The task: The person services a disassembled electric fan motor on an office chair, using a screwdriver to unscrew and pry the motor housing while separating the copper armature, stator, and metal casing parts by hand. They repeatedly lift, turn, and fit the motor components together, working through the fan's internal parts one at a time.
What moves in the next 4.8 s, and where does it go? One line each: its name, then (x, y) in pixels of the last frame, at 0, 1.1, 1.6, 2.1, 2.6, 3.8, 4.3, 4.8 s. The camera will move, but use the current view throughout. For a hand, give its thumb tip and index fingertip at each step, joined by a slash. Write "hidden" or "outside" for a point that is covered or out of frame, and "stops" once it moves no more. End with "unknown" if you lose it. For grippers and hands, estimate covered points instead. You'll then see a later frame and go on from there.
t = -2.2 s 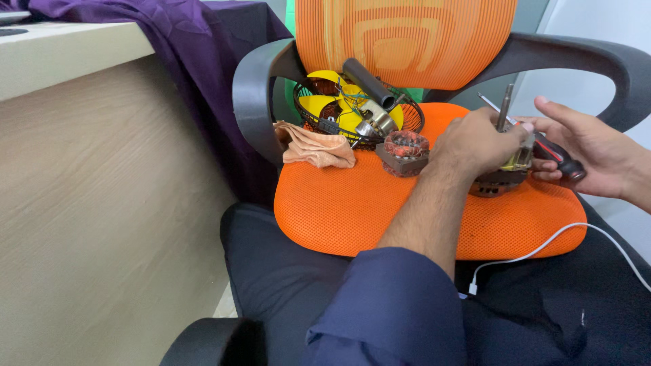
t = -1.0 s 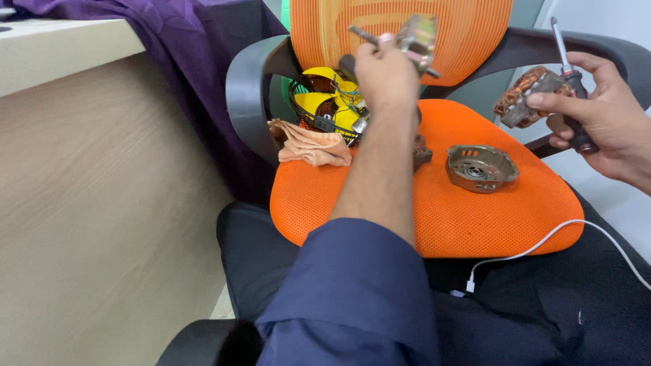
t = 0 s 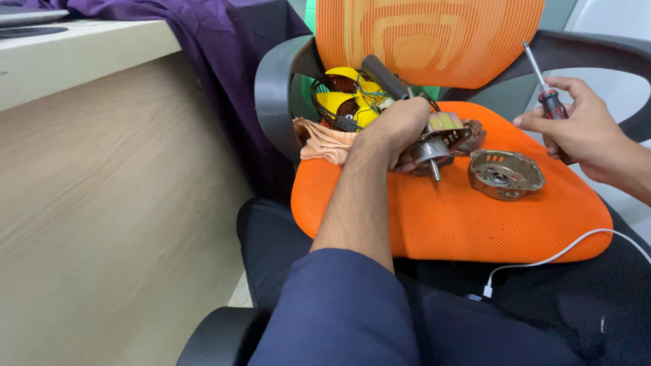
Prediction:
screwdriver with red and black handle: (551, 105) (560, 156) (552, 147) (572, 152) (570, 155) (578, 167) (573, 172) (577, 173)
brass motor housing with rotor and shaft: (437, 138) (514, 151) (516, 158) (515, 140) (513, 143) (553, 125) (554, 123) (560, 122)
stator with red-orange windings: (409, 165) (409, 165) (409, 165) (449, 142) (444, 138) (506, 145) (453, 146) (460, 142)
left hand: (422, 112)/(429, 128) (531, 130)/(529, 102) (519, 104)/(529, 63) (446, 145)/(410, 131) (449, 154)/(425, 142) (513, 160)/(479, 142) (459, 152)/(433, 142) (467, 149)/(443, 138)
right hand: (521, 124)/(550, 85) (539, 110)/(529, 136) (522, 143)/(521, 149) (533, 129)/(540, 142) (529, 136)/(540, 148) (572, 113)/(541, 136) (575, 113)/(539, 132) (587, 105)/(537, 130)

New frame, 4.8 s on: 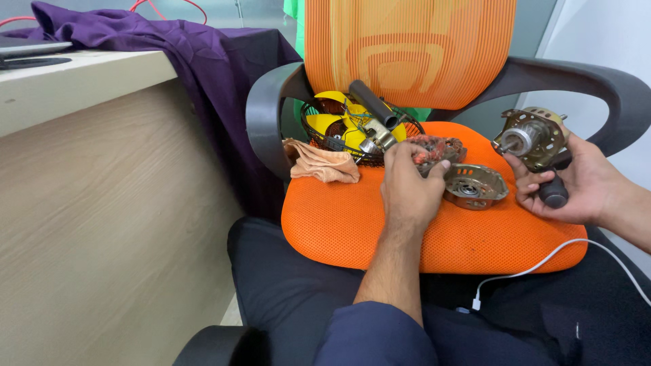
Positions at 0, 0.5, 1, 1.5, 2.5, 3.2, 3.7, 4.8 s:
screwdriver with red and black handle: (550, 185) (552, 182) (556, 170) (523, 148) (514, 166) (538, 147) (554, 141) (559, 143)
brass motor housing with rotor and shaft: (531, 138) (537, 136) (530, 128) (500, 145) (486, 163) (493, 157) (507, 164) (508, 170)
stator with red-orange windings: (427, 155) (468, 143) (480, 170) (426, 144) (481, 100) (492, 109) (510, 127) (516, 132)
round metal motor end cover: (474, 187) (474, 187) (474, 187) (445, 184) (414, 175) stops
left hand: (445, 164)/(423, 154) (487, 156)/(463, 140) (492, 193)/(473, 166) (444, 150)/(418, 142) (497, 105)/(475, 98) (509, 115)/(486, 107) (529, 141)/(507, 119) (486, 103)/(499, 129)
right hand: (553, 123)/(511, 146) (561, 126)/(520, 146) (552, 122)/(528, 135) (507, 164)/(517, 137) (493, 189)/(492, 167) (520, 150)/(514, 153) (556, 108)/(523, 129) (540, 116)/(521, 126)

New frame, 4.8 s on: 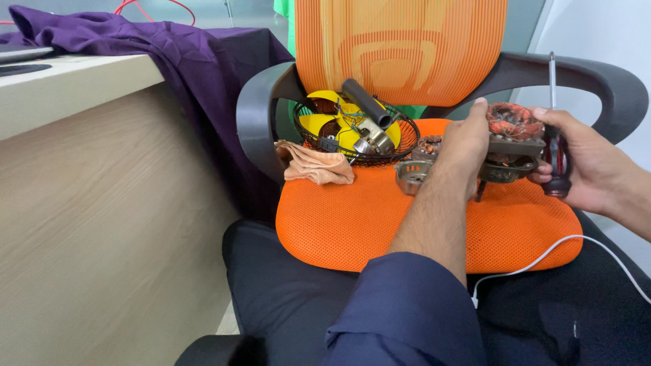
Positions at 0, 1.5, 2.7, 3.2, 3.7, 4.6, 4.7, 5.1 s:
screwdriver with red and black handle: (555, 140) (542, 167) (539, 172) (542, 174) (541, 173) (550, 177) (549, 176) (554, 171)
stator with red-orange windings: (513, 130) (509, 133) (500, 130) (504, 133) (501, 141) (506, 138) stops
left hand: (482, 100)/(494, 127) (488, 104)/(500, 134) (476, 93)/(487, 131) (485, 102)/(501, 125) (480, 111)/(452, 142) (490, 109)/(496, 131) (494, 108)/(496, 131) (499, 105)/(510, 127)
right hand: (536, 113)/(517, 124) (524, 116)/(511, 156) (525, 111)/(509, 157) (518, 116)/(510, 158) (516, 126)/(506, 155) (527, 121)/(511, 159) (523, 115)/(507, 158) (527, 122)/(518, 149)

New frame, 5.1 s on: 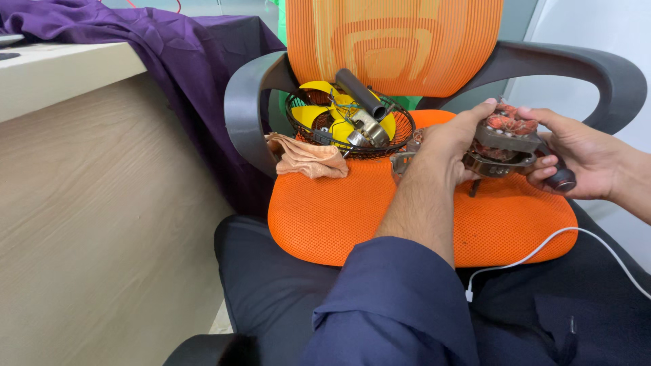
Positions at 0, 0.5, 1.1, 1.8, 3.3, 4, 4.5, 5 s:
screwdriver with red and black handle: (552, 163) (543, 171) (544, 177) (540, 147) (569, 129) (594, 77) (593, 82) (584, 93)
brass motor housing with rotor and shaft: (495, 162) (490, 165) (496, 168) (492, 163) (515, 117) (511, 116) (500, 123) (515, 135)
stator with red-orange windings: (508, 129) (500, 131) (504, 132) (499, 129) (541, 103) (538, 81) (535, 97) (528, 105)
left hand: (496, 95)/(508, 118) (493, 97)/(496, 129) (499, 109)/(486, 133) (491, 105)/(488, 127) (561, 147)/(473, 113) (486, 87)/(497, 124) (514, 132)/(474, 100) (547, 160)/(469, 81)
right hand: (525, 112)/(516, 140) (519, 103)/(495, 153) (520, 112)/(504, 156) (521, 108)/(511, 133) (540, 93)/(533, 115) (539, 101)/(564, 57) (524, 120)/(566, 64) (515, 121)/(540, 76)

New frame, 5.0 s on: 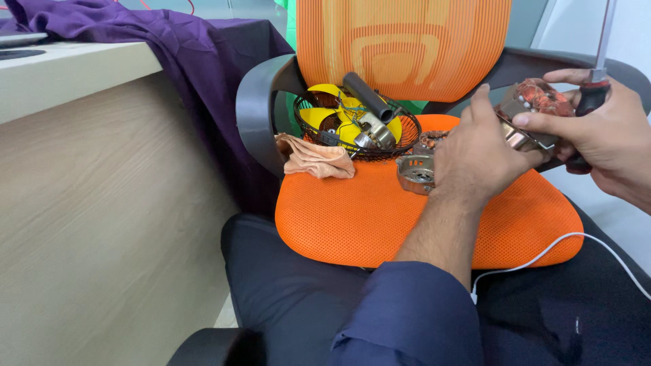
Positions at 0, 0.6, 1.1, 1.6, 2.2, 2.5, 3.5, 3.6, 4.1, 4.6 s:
screwdriver with red and black handle: (592, 96) (589, 119) (587, 136) (581, 129) (575, 118) (583, 117) (561, 112) (565, 109) (580, 97) (569, 105)
brass motor housing with rotor and shaft: (522, 136) (487, 159) (497, 145) (528, 158) (523, 146) (521, 135) (503, 140) (505, 139) (498, 138) (492, 142)
stator with red-orange windings: (535, 108) (620, 44) (571, 88) (553, 102) (542, 96) (548, 85) (516, 118) (519, 117) (536, 114) (523, 120)
left hand: (554, 161)/(477, 83) (492, 193)/(475, 122) (514, 177)/(486, 122) (532, 193)/(531, 122) (545, 187)/(516, 103) (555, 172)/(509, 93) (535, 164)/(462, 82) (538, 163)/(464, 79) (532, 168)/(473, 87) (525, 165)/(460, 96)
right hand: (523, 123)/(548, 79) (597, 18)/(564, 49) (600, 48)/(543, 90) (570, 73)/(539, 96) (565, 71)/(531, 97) (584, 65)/(539, 75) (531, 116)/(532, 89) (534, 117)/(535, 84) (554, 124)/(547, 74) (539, 137)/(535, 83)

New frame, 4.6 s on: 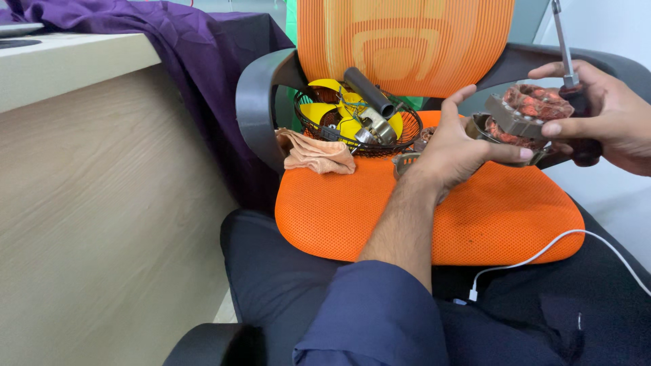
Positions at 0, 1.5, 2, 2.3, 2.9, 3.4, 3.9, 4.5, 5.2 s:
screwdriver with red and black handle: (576, 100) (596, 90) (540, 108) (493, 107) (458, 120) (458, 122) (548, 73) (583, 89) (577, 78)
brass motor housing with rotor and shaft: (496, 137) (476, 150) (389, 86) (380, 88) (367, 85) (382, 79) (429, 89) (502, 97) (490, 112)
stator with dark copper windings: (426, 139) (426, 139) (426, 139) (426, 139) (430, 128) (434, 126) (490, 51) (527, 59) (509, 80)
stator with red-orange windings: (529, 115) (541, 80) (498, 111) (463, 111) (456, 117) (456, 117) (456, 117) hidden hidden
left hand: (530, 160)/(464, 90) (501, 184)/(451, 97) (415, 81)/(344, 74) (404, 88)/(347, 72) (383, 75)/(331, 81) (408, 74)/(343, 66) (465, 102)/(391, 55) (545, 93)/(440, 58) (521, 110)/(432, 77)
right hand: (544, 132)/(540, 78) (561, 102)/(579, 60) (497, 119)/(525, 97) (454, 119)/(476, 109) (440, 151)/(452, 113) (442, 149)/(446, 130) (522, 53)/(509, 60) (567, 60)/(535, 74) (535, 98)/(537, 77)

